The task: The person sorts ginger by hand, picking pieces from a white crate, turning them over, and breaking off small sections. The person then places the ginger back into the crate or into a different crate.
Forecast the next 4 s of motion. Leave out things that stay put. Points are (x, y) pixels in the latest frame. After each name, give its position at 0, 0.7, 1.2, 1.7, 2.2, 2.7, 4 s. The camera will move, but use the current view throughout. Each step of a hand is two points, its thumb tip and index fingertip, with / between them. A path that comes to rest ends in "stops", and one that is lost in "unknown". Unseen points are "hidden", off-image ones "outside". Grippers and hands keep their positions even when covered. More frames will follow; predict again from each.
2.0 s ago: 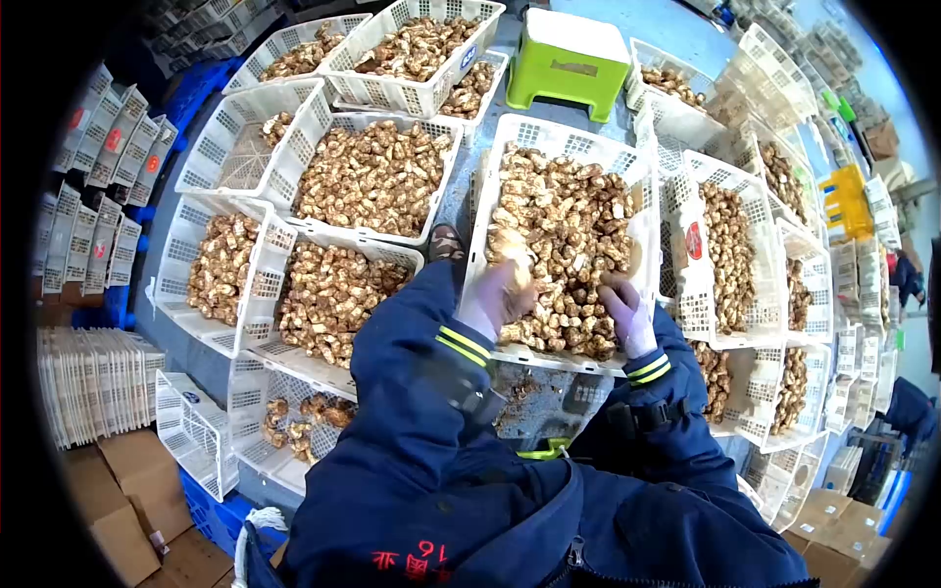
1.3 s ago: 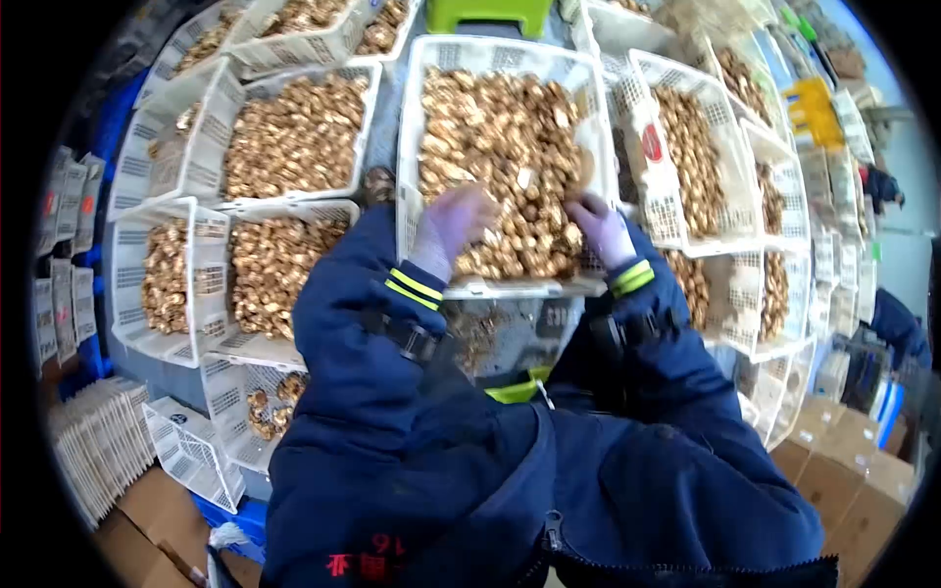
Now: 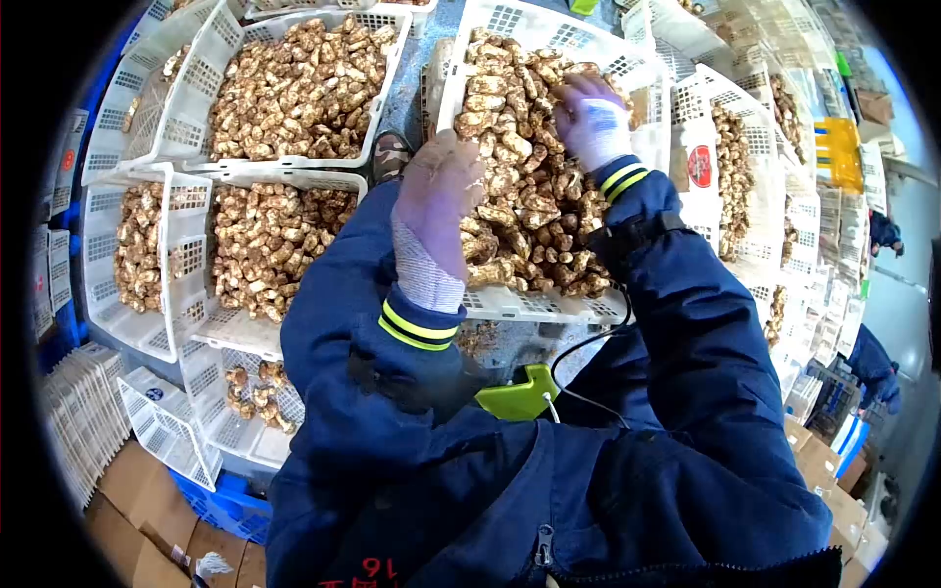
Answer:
handful of ginger pieces: hidden (541, 224) (556, 256) (516, 255) (553, 282) (526, 259) (525, 225)
left hand: (446, 155)/(451, 137) (540, 202)/(525, 191) (571, 300)/(579, 249) (530, 211)/(532, 204) (576, 244)/(580, 261) (518, 187)/(551, 195) (482, 172)/(540, 155)
right hand: (562, 105)/(559, 90) (550, 168)/(538, 152) (530, 167)/(527, 151) (559, 136)/(555, 128) (534, 194)/(526, 174) (598, 181)/(582, 165) (643, 244)/(608, 216)

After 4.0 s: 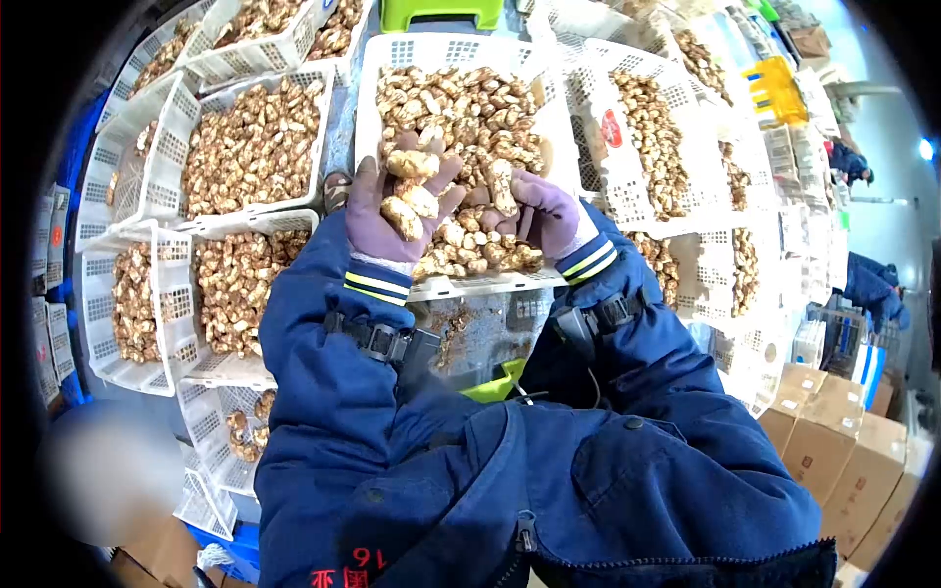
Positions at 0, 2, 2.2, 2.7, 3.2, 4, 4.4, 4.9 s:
handful of ginger pieces: (410, 193) (186, 298) hidden hidden hidden hidden hidden hidden
short pale ginger piece: (501, 187) (453, 279) (451, 265) (357, 235) (368, 244) (342, 241) (323, 240) (340, 241)
oblong tan ginger piece: hidden hidden hidden hidden hidden (349, 216) (326, 216) (338, 214)
left hand: (366, 160)/(410, 138) (184, 293)/(166, 268) (218, 297)/(207, 266) (341, 215)/(356, 199) (361, 210)/(366, 192) (319, 201)/(327, 174) (304, 208)/(305, 181) (325, 205)/(321, 178)
right hand: (519, 184)/(490, 174) (474, 296)/(432, 278) (474, 281)/(453, 253) (505, 214)/(503, 201) (454, 220)/(450, 207) (422, 271)/(397, 251) (465, 220)/(465, 209) (457, 231)/(440, 214)

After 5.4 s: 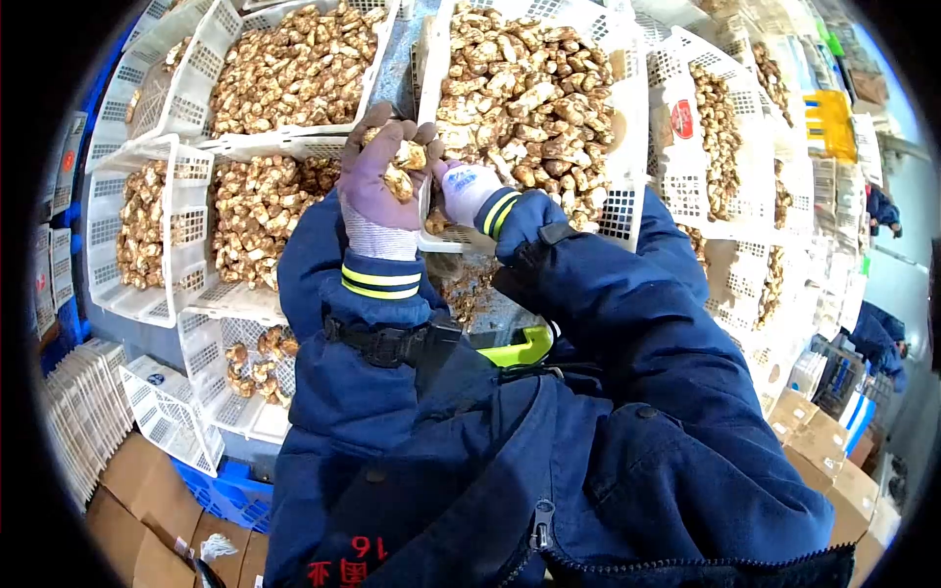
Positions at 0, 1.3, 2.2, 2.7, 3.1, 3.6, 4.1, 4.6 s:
large ginger piece with white patch: hidden hidden (527, 127) (545, 168) (529, 169) (524, 165) (488, 150) (501, 155)
left hand: (426, 149)/(408, 121) (427, 154)/(420, 119) (502, 180)/(502, 141) (521, 197)/(532, 179) (543, 197)/(542, 172) (530, 223)/(543, 186) (513, 202)/(513, 168) (508, 170)/(515, 182)
right hand: (445, 199)/(441, 174) (504, 170)/(498, 153) (530, 149)/(548, 119) (557, 212)/(548, 186) (545, 213)/(559, 160) (547, 209)/(540, 174) (557, 198)/(554, 174) (542, 217)/(538, 201)

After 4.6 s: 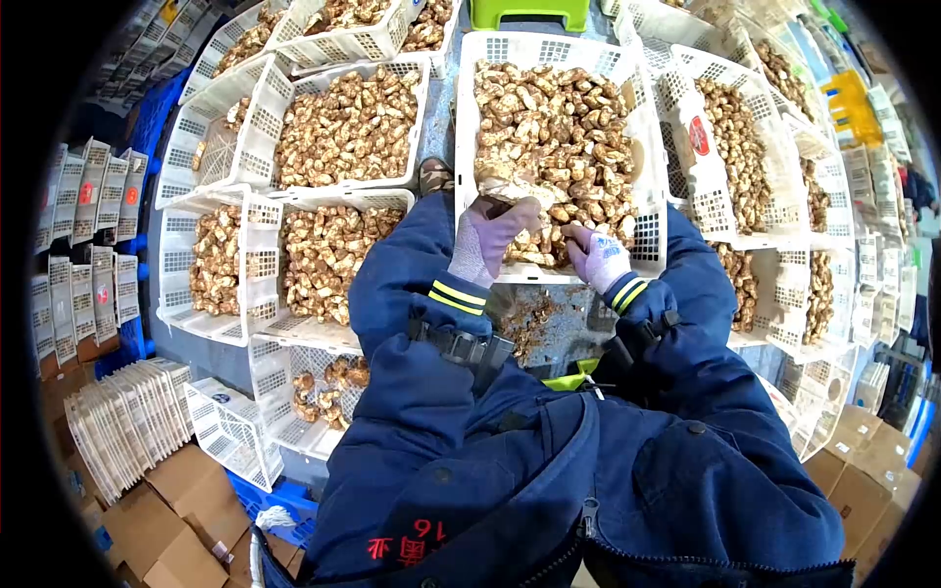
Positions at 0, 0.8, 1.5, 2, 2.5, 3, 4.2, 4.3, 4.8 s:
short pale ginger piece: hidden hidden (351, 70) (504, 198) (510, 203) (511, 208) (514, 179) (518, 180) (524, 185)
oblong tan ginger piece: hidden hidden (367, 56) (532, 181) (531, 195) (530, 200) hidden hidden hidden
left hand: (521, 204)/(530, 214) (516, 238)/(517, 190) (356, 23)/(371, 32) (482, 163)/(527, 128) (498, 184)/(529, 169) (504, 191)/(527, 183) (485, 160)/(518, 148) (496, 170)/(522, 151) (512, 187)/(521, 161)

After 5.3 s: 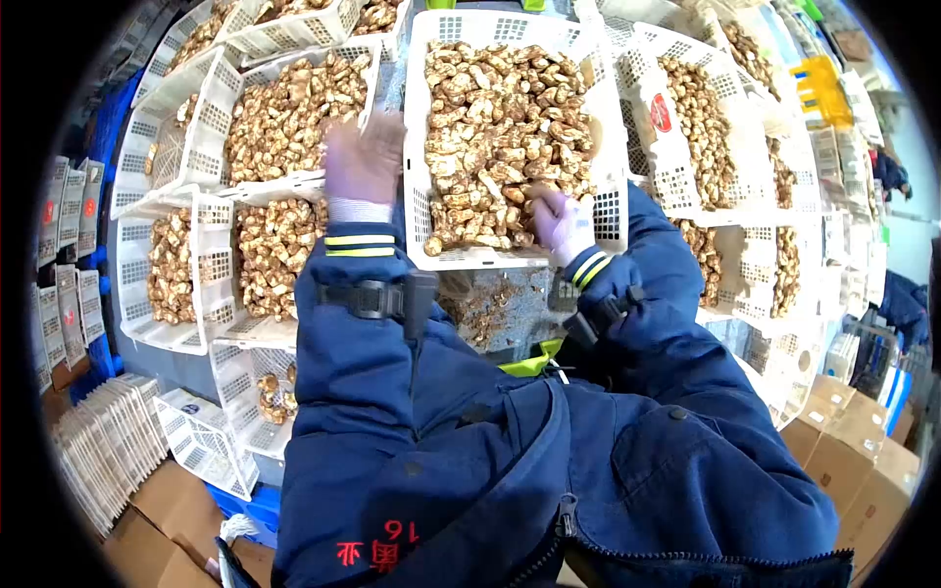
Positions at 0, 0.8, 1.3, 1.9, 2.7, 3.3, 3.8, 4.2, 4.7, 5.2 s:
small slender ginger piece: hidden hidden (458, 154) (381, 109) hidden hidden hidden hidden hidden hidden
left hand: (335, 125)/(373, 109) (427, 138)/(434, 129) (448, 136)/(468, 126) (384, 120)/(397, 104) (451, 138)/(448, 139) (452, 131)/(464, 151) (465, 143)/(474, 132) (444, 128)/(465, 135) (464, 152)/(477, 152) (482, 147)/(488, 150)
right hand: (533, 203)/(527, 197) (516, 138)/(517, 130) (488, 144)/(477, 120) (516, 179)/(509, 164) (480, 133)/(479, 132) (478, 120)/(477, 117) (482, 104)/(480, 91) (488, 137)/(475, 130) (505, 101)/(502, 87) (502, 116)/(496, 98)

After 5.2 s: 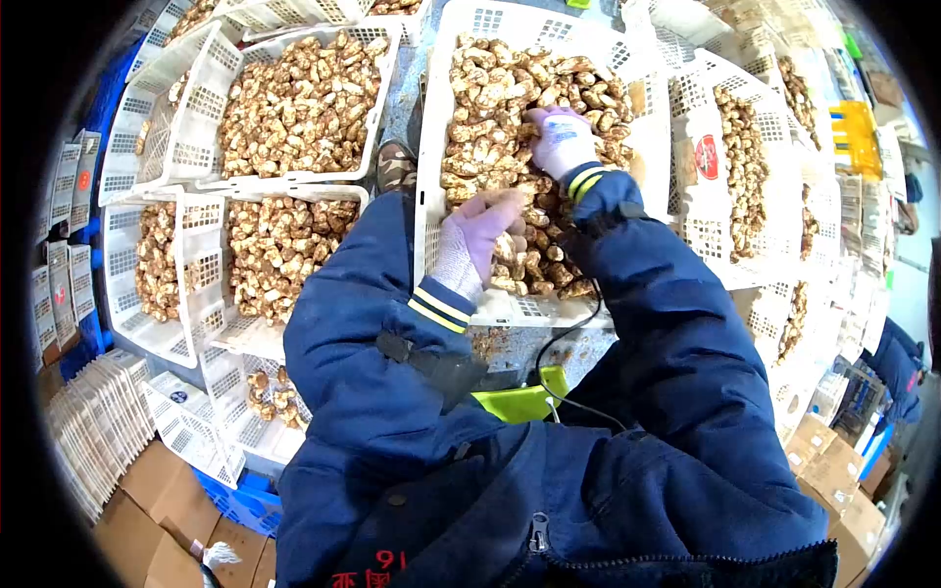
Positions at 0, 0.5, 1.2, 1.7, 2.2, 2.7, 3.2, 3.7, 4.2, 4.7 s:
handful of brown ginger pieces: (510, 228) (537, 274) (519, 248) (535, 246) (527, 254) (521, 246) (520, 246) (521, 228) (523, 259) (512, 311)
left hand: (515, 199)/(519, 196) (563, 230)/(573, 231) (534, 210)/(533, 188) (522, 203)/(551, 220) (528, 219)/(551, 210) (514, 201)/(541, 209) (513, 203)/(539, 187) (502, 190)/(534, 185) (509, 206)/(532, 192) (452, 294)/(521, 262)
right hand: (536, 141)/(532, 117) (597, 209)/(588, 156) (577, 219)/(570, 218) (621, 186)/(623, 169) (605, 169)/(610, 154) (570, 154)/(569, 135) (585, 166)/(587, 149) (543, 143)/(541, 121) (560, 263)/(548, 212) (660, 352)/(668, 304)

